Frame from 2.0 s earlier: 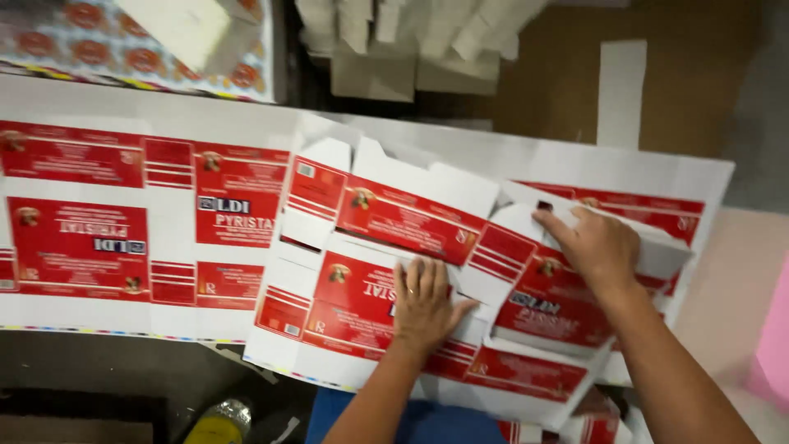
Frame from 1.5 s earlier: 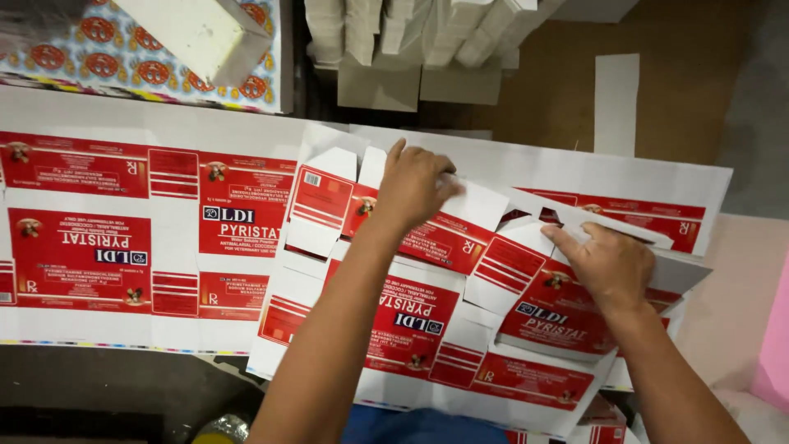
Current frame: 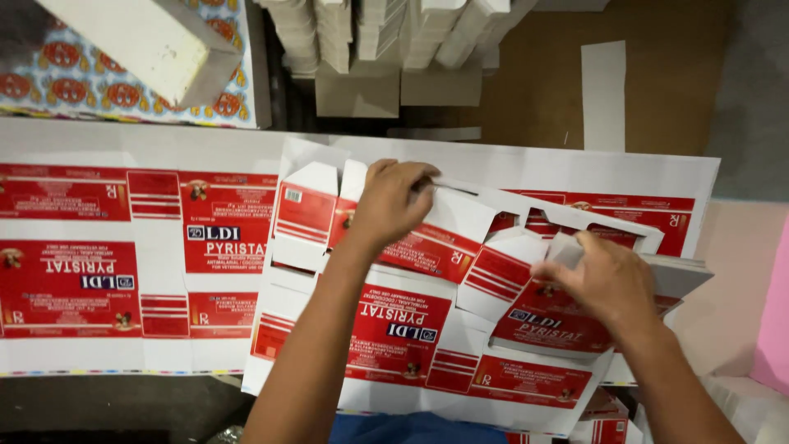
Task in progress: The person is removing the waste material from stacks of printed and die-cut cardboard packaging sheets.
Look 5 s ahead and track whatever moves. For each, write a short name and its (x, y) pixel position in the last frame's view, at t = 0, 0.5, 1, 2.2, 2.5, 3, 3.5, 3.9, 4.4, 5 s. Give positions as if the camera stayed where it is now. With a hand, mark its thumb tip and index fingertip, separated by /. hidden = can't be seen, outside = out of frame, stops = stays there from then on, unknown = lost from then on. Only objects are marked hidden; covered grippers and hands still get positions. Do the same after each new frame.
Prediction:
stack of red carton blanks (narrow panel at barcode end): (483, 264) (483, 286) (469, 304) (479, 222) (457, 338) (444, 312) (306, 386) (433, 361) (470, 333) (473, 442)
left hand: (428, 195)/(433, 185) (479, 329)/(471, 308) (468, 331)/(465, 316) (455, 334)/(457, 312) (464, 348)/(453, 343) (406, 309)/(389, 283) (419, 312)/(409, 290) (313, 264)/(287, 245) (339, 210)/(328, 180) (310, 278)/(294, 223)
right hand: (536, 267)/(579, 263) (530, 333)/(569, 328) (512, 369)/(568, 375) (543, 206)/(593, 205) (539, 358)/(610, 354) (519, 321)/(574, 326) (356, 437)/outside (495, 417)/outside (544, 375)/(580, 394) outside

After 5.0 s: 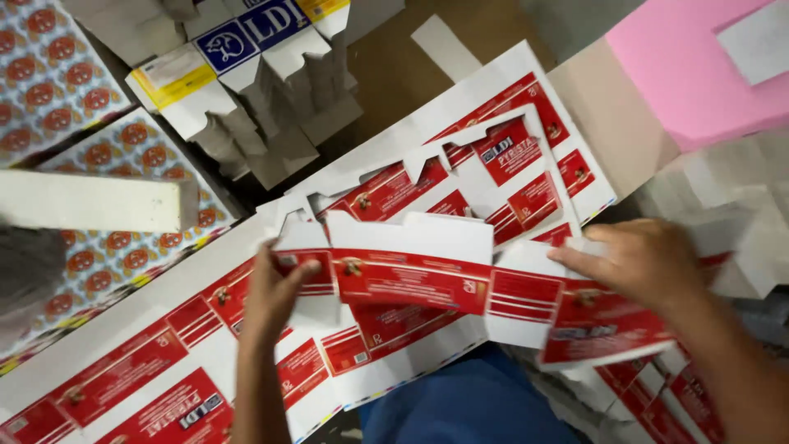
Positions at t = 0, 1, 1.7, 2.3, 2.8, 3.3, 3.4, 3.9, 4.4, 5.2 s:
stack of red carton blanks (narrow panel at barcode end): (496, 284) (614, 340) outside (689, 400) (670, 350) (637, 306) (636, 305) (593, 283) (576, 282) (549, 289)
left hand: (315, 260)/(284, 236) (552, 251)/(542, 251) (549, 319)/(537, 305) (554, 316)/(548, 302) (590, 288)/(580, 266) (554, 266)/(543, 248) (551, 267)/(540, 249) (521, 260)/(512, 241) (557, 249)/(546, 224) (495, 273)/(477, 248)
right hand: (570, 257)/(588, 246) (743, 354)/(692, 315) outside (751, 419)/(772, 424) (711, 352)/(717, 357) (678, 302)/(692, 303) (673, 297)/(687, 302) (624, 282)/(630, 270) (603, 351)/(604, 348) (587, 352)/(592, 349)

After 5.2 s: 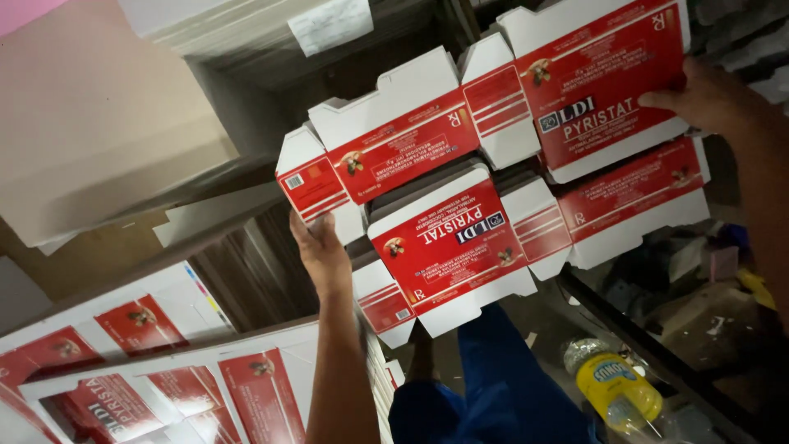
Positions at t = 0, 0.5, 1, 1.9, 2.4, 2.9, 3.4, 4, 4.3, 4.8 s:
stack of red carton blanks (narrow panel at barcode end): (475, 111) (499, 90) outside stops
stack of red carton blanks (wide panel at barcode end): (261, 405) (261, 405) (261, 405) (235, 374) (205, 325) (178, 316) (179, 345) outside outside outside
white die-cut cardboard waste frame: (123, 368) (123, 368) (123, 368) (93, 295) (14, 276) (31, 252) (18, 296) outside outside outside
left hand: (330, 216)/(300, 203) (378, 245)/(339, 232) (461, 322)/(449, 313) (285, 363)/(294, 345) (292, 319)/(300, 304) unknown
right hand: (642, 103)/(673, 75) (670, 93)/(722, 54) (550, 256)/(559, 224) (430, 190)/(430, 176) (396, 190)/(396, 156) (368, 153)/(376, 143) (372, 153)/(370, 145) (327, 212)/(308, 199) (310, 234)/(291, 224) (297, 214)/(286, 221)

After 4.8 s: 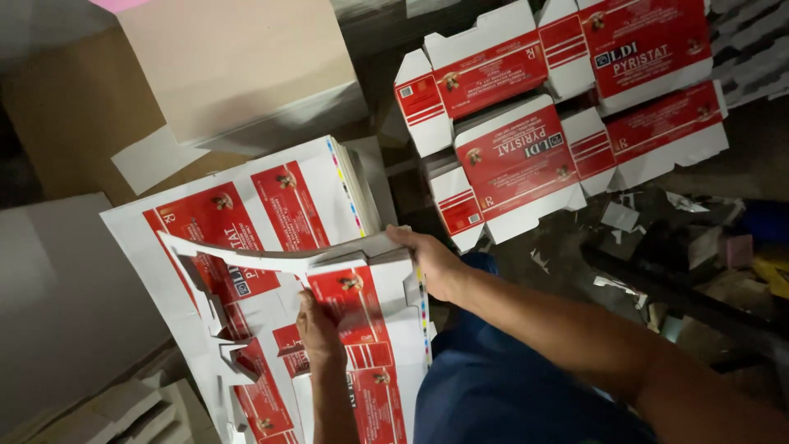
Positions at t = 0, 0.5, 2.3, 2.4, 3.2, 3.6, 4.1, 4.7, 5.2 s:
stack of red carton blanks (wide panel at barcode end): (364, 364) (343, 360) (309, 440) outside (373, 392) (365, 376) (368, 368) (365, 368) (369, 380)
white die-cut cardboard waste frame: (224, 352) (209, 340) (109, 432) (99, 431) (212, 385) (209, 364) (204, 364) stops
left hand: (301, 294)/(323, 315) (277, 294)/(306, 307) outside outside (338, 286)/(352, 289) (324, 302)/(329, 283) (368, 281)/(339, 265) (336, 239)/(346, 264) (312, 249)/(337, 252)
right hand: (394, 228)/(381, 242) (383, 223)/(364, 244) (419, 195)/(441, 159) (418, 195)/(441, 159) (448, 267)/(415, 273) (437, 222)/(422, 255) (431, 197)/(407, 224) (437, 308)/(426, 310) (432, 302)/(409, 317)

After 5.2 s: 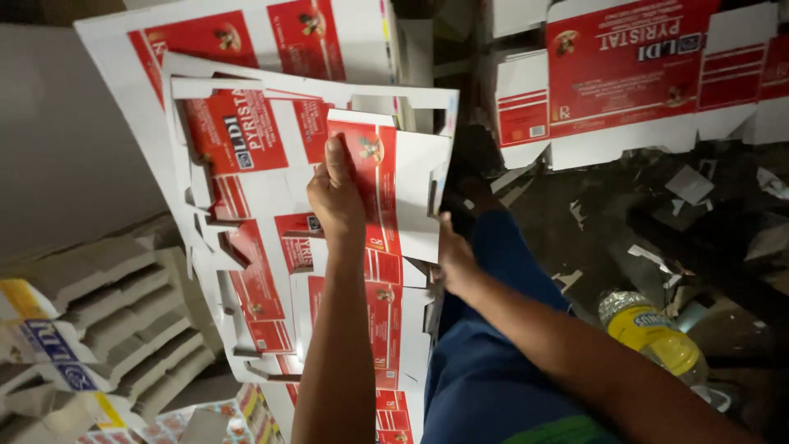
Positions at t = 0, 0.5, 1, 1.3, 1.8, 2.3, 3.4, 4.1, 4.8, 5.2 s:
stack of red carton blanks (wide panel at barcode end): (376, 281) (331, 297) (332, 260) (370, 226) (345, 245) (346, 238) (345, 276) (365, 279) (384, 276) (391, 285)
white die-cut cardboard waste frame: (216, 247) (164, 254) (162, 260) (177, 254) (220, 180) (229, 168) (206, 226) (230, 219) (264, 198) (251, 221)
left hand: (327, 141)/(355, 149) (317, 155)/(335, 156) (373, 141)/(361, 118) (357, 337)/(326, 317) (353, 351)/(361, 310) (367, 331)/(370, 297) (323, 377)/(312, 380) (328, 244)/(323, 242) (347, 235)/(353, 228) (341, 249)/(337, 250)
right hand: (450, 217)/(423, 228) (447, 243)/(455, 219) (406, 258)/(402, 237) (403, 243)/(400, 235) (377, 272)/(377, 247) (368, 280)/(373, 260) (386, 279)/(386, 263) (386, 287)/(383, 274) (423, 282)/(405, 290) (415, 294)/(397, 296)

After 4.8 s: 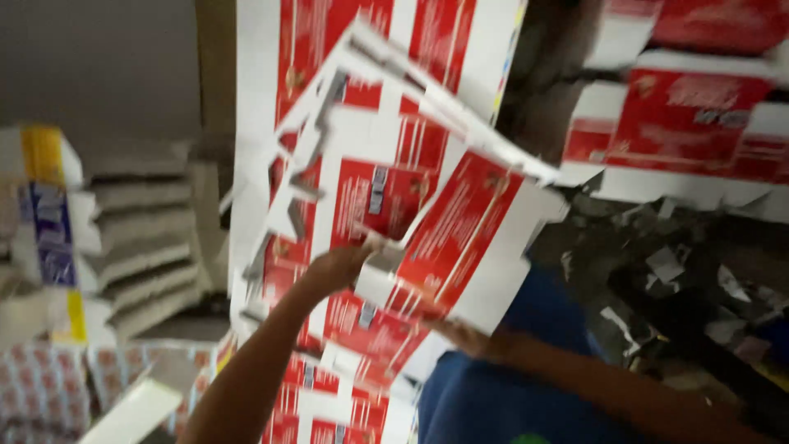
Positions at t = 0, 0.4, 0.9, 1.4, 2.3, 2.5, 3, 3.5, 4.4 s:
stack of red carton blanks (wide panel at barcode end): (401, 302) (408, 311) (393, 302) (369, 335) (362, 293) (367, 295) (318, 291) hidden hidden
white die-cut cardboard waste frame: (284, 212) (267, 231) (226, 218) (242, 238) (220, 244) (205, 298) (195, 302) (172, 277) (208, 144)
left hand: (366, 256)/(370, 252) (360, 269)/(351, 272) (299, 237)/(291, 249) (281, 353)/(299, 360) (272, 337)/(280, 327) (291, 370)/(302, 364) (235, 370)/(261, 365) (221, 366)/(249, 366) (473, 231)/(482, 224)
right hand: (439, 312)/(423, 317) (430, 324)/(415, 322) (445, 325)/(430, 318) (409, 338)/(401, 316) (416, 293)/(401, 289) (379, 241)/(358, 244) (357, 141)/(332, 125) unknown

